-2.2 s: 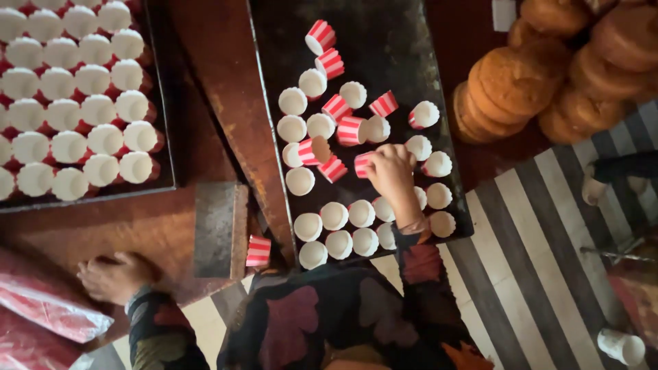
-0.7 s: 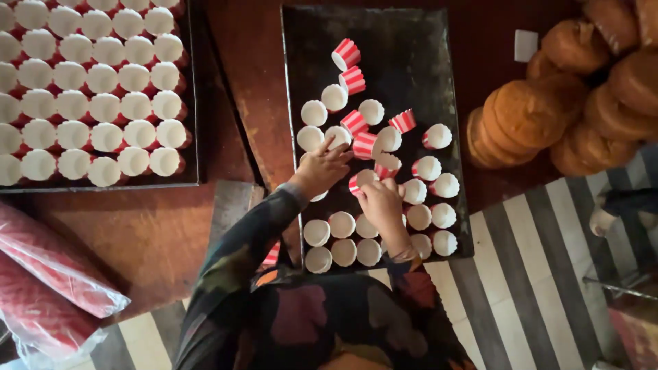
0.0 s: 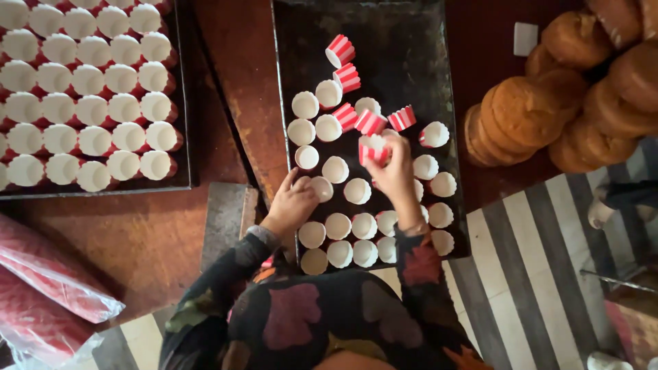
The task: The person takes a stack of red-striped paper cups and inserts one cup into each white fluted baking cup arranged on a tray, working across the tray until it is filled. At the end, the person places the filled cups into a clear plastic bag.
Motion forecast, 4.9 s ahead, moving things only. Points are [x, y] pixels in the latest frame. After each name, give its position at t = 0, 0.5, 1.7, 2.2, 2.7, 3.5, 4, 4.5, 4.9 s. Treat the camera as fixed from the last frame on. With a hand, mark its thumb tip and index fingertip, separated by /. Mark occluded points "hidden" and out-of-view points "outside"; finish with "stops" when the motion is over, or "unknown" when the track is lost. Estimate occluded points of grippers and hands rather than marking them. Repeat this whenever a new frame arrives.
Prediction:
red-striped paper cup: [373, 150] [370, 158] [373, 175] stops
red-striped paper cup: [335, 170] [335, 170] [307, 169] [345, 163] [345, 163] [345, 163] [350, 163] [338, 164] [335, 169]
left hand: [312, 205]/[313, 200] [311, 205]/[313, 196] [290, 158]/[293, 150] [312, 249]/[316, 236] [306, 219]/[309, 216] [301, 197]/[307, 187] [303, 177]/[306, 163] [331, 176]/[327, 153] [332, 192]/[325, 182]
right hand: [364, 159]/[383, 143] [362, 171]/[370, 167] [305, 185]/[307, 181] [348, 174]/[350, 166] [381, 181]/[378, 159] [353, 192]/[357, 178] [322, 172]/[309, 158] [335, 177]/[337, 174] [377, 182]/[380, 169]

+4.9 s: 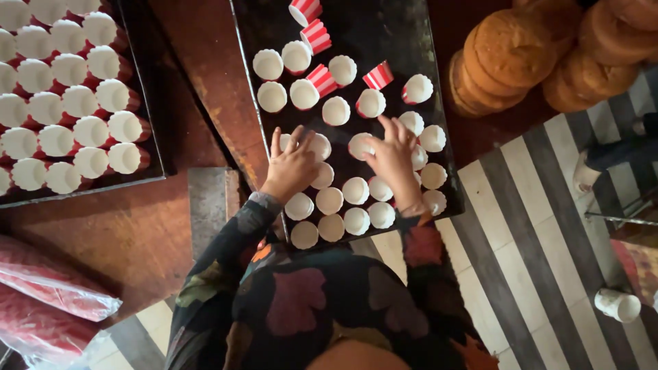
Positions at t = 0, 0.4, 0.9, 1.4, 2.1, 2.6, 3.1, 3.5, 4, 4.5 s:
red-striped paper cup: [370, 103] [370, 103] [370, 103] [370, 103] [370, 103] [370, 103] [370, 103] [360, 101] [373, 123] [402, 113]
red-striped paper cup: [362, 146] [361, 147] [338, 145] hidden hidden hidden hidden hidden hidden hidden
red-striped paper cup: [410, 123] [410, 123] [410, 123] [402, 124] [429, 138] [428, 140] [397, 154] [398, 150] stops
left hand: [318, 171]/[309, 162] [313, 167]/[311, 155] [328, 153]/[332, 139] [338, 156]/[337, 151] [371, 170]/[370, 153] [363, 163]/[364, 151] [360, 165]/[359, 147] [315, 174]/[307, 153] [234, 198]/[222, 188] [229, 199]/[216, 189]
right hand: [364, 155]/[365, 142] [391, 155]/[381, 151] [339, 156]/[343, 146] [397, 138]/[396, 135] [441, 149]/[432, 143] [431, 153]/[428, 145] [388, 168]/[397, 169] [366, 114]/[356, 111] [380, 137]/[374, 139] [416, 94]/[404, 90]

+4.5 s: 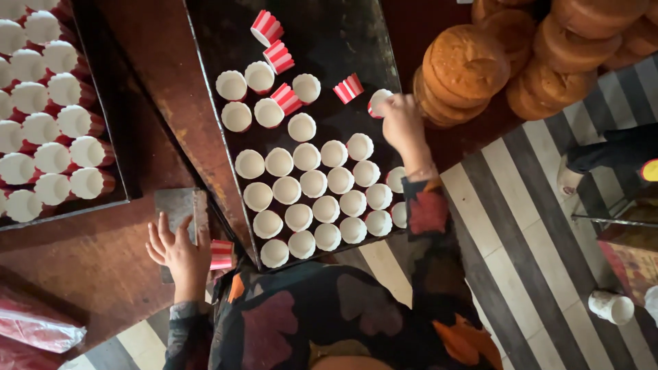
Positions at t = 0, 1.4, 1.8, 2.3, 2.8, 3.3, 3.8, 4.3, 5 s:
black baking tray: [306, 118] [306, 118] [306, 118] [306, 118] [306, 118] [306, 118] [306, 118] [306, 118] [337, 99]
red-striped paper cup: [349, 88] [390, 103] [400, 128] stops
red-striped paper cup: [380, 103] [411, 153] stops
left hand: [202, 227]/[189, 218] [191, 224]/[180, 219] [193, 220]/[181, 213] [192, 218]/[181, 212] [197, 219]/[185, 209] [194, 209]/[183, 198] [234, 179]/[227, 158] [284, 175]/[283, 153] [255, 158]/[275, 145]
right hand: [389, 114]/[377, 111] [395, 114]/[396, 115] [405, 140]/[407, 142] [405, 145]/[407, 145] [429, 163]/[428, 162] [429, 177]/[423, 158] [386, 150]/[393, 135] [369, 142]/[386, 122] [428, 192]/[460, 190]

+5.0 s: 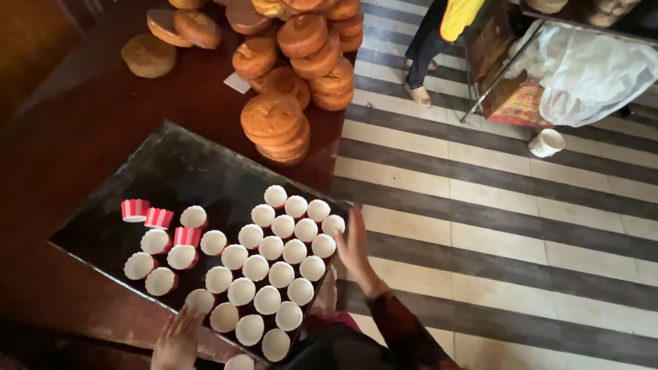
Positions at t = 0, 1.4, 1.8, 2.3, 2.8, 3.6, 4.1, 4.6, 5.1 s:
black baking tray: [206, 236] outside [150, 338] [170, 312] [202, 289] [185, 307] [163, 313] [122, 323] [122, 323]
red-striped paper cup: [139, 266] [139, 266] [139, 266] [139, 266] hidden hidden [144, 364] [165, 352] [160, 364]
red-striped paper cup: [160, 282] [160, 282] [160, 282] [160, 282] [160, 282] [160, 282] [160, 282] [211, 346] [192, 366]
red-striped paper cup: [240, 363] [240, 363] outside [110, 336] outside stops
left hand: [194, 332]/[201, 305] outside outside [127, 346]/[97, 328] [187, 349]/[184, 338] [186, 348]/[188, 340] [176, 336]/[178, 337] [216, 364]/[203, 358] [226, 366]/[211, 352]
right hand: [336, 229]/[352, 208] [315, 293]/[302, 283] [328, 272]/[321, 263] [345, 267]/[342, 260] [352, 263]/[350, 259] [347, 262]/[345, 255] [348, 256]/[346, 255] [351, 263]/[346, 257] [349, 267]/[346, 259]

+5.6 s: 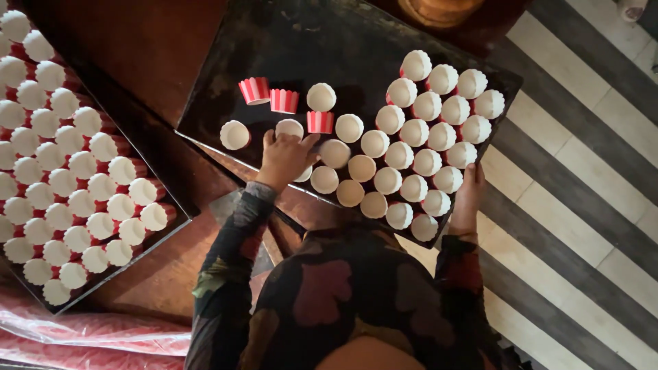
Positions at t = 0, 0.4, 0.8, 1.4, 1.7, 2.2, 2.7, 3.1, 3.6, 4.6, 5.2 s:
red-striped paper cup: [254, 90] [254, 90] [254, 90] [254, 90] [254, 90] [254, 90] [254, 90] [254, 90] [234, 97] [247, 121] [305, 96]
red-striped paper cup: [284, 101] [284, 101] [284, 101] [284, 101] [284, 101] [284, 101] [270, 97] [265, 106] [278, 116] [278, 116] [331, 111]
red-striped paper cup: [320, 122] [320, 122] [320, 122] [321, 119] [287, 46] stops
red-striped paper cup: [321, 98] [321, 98] [321, 98] [321, 98] [313, 100] [322, 138] stops
red-striped paper cup: [289, 131] [296, 130] [308, 142] [311, 165] stops
red-striped paper cup: [334, 154] [346, 185] stops
left hand: [317, 155]/[311, 140] [320, 159]/[311, 142] [315, 154]/[317, 145] [324, 125]/[318, 108] [312, 112]/[312, 105] [334, 120]/[329, 114] [298, 104]/[284, 78] [269, 101]/[268, 101] [241, 98]/[229, 91] [275, 135]/[263, 128] [331, 119]/[314, 107]
right hand: [472, 163]/[468, 154] [473, 161]/[466, 153] [469, 161]/[463, 152] [465, 162]/[456, 154] [463, 165]/[461, 156] [465, 162]/[460, 151] [458, 173]/[452, 163] [458, 175]/[450, 165] [463, 178]/[456, 165] [455, 174]/[450, 166] [452, 177]/[451, 168]

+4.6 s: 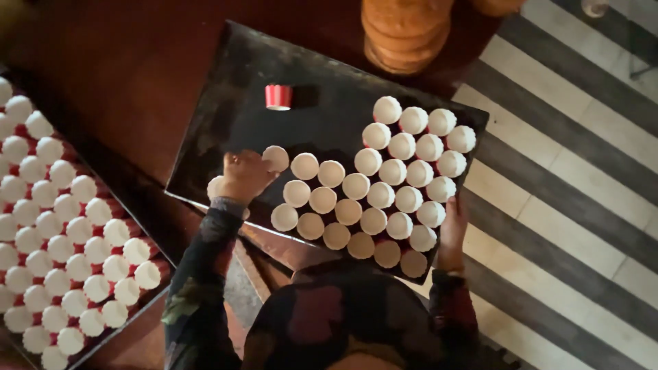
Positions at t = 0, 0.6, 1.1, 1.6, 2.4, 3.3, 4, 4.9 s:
red-striped paper cup: [249, 164] [300, 137] [313, 147] [318, 146] [318, 146] [318, 146] [318, 146] hidden
red-striped paper cup: [276, 158] [325, 148] [338, 153] [344, 154] [344, 154] [344, 154] [344, 154] hidden
red-striped paper cup: [279, 97] [279, 97] [279, 97] [282, 91] [347, 131] [347, 131] [347, 131] hidden
red-striped paper cup: [217, 188] [217, 188] [217, 188] [217, 188] [217, 188] [270, 130] [313, 131] hidden
left hand: [276, 174]/[265, 169] [326, 156]/[309, 146] [338, 171]/[326, 162] [291, 89]/[287, 80] [316, 137]/[318, 131] [298, 135]/[299, 127] [327, 135]/[324, 124] outside
right hand: [452, 196]/[447, 189] [449, 200]/[448, 191] [449, 198]/[446, 191] [454, 199]/[447, 197] [448, 197]/[439, 184] [449, 203]/[439, 196] [452, 202]/[440, 196] [311, 241]/[301, 233]

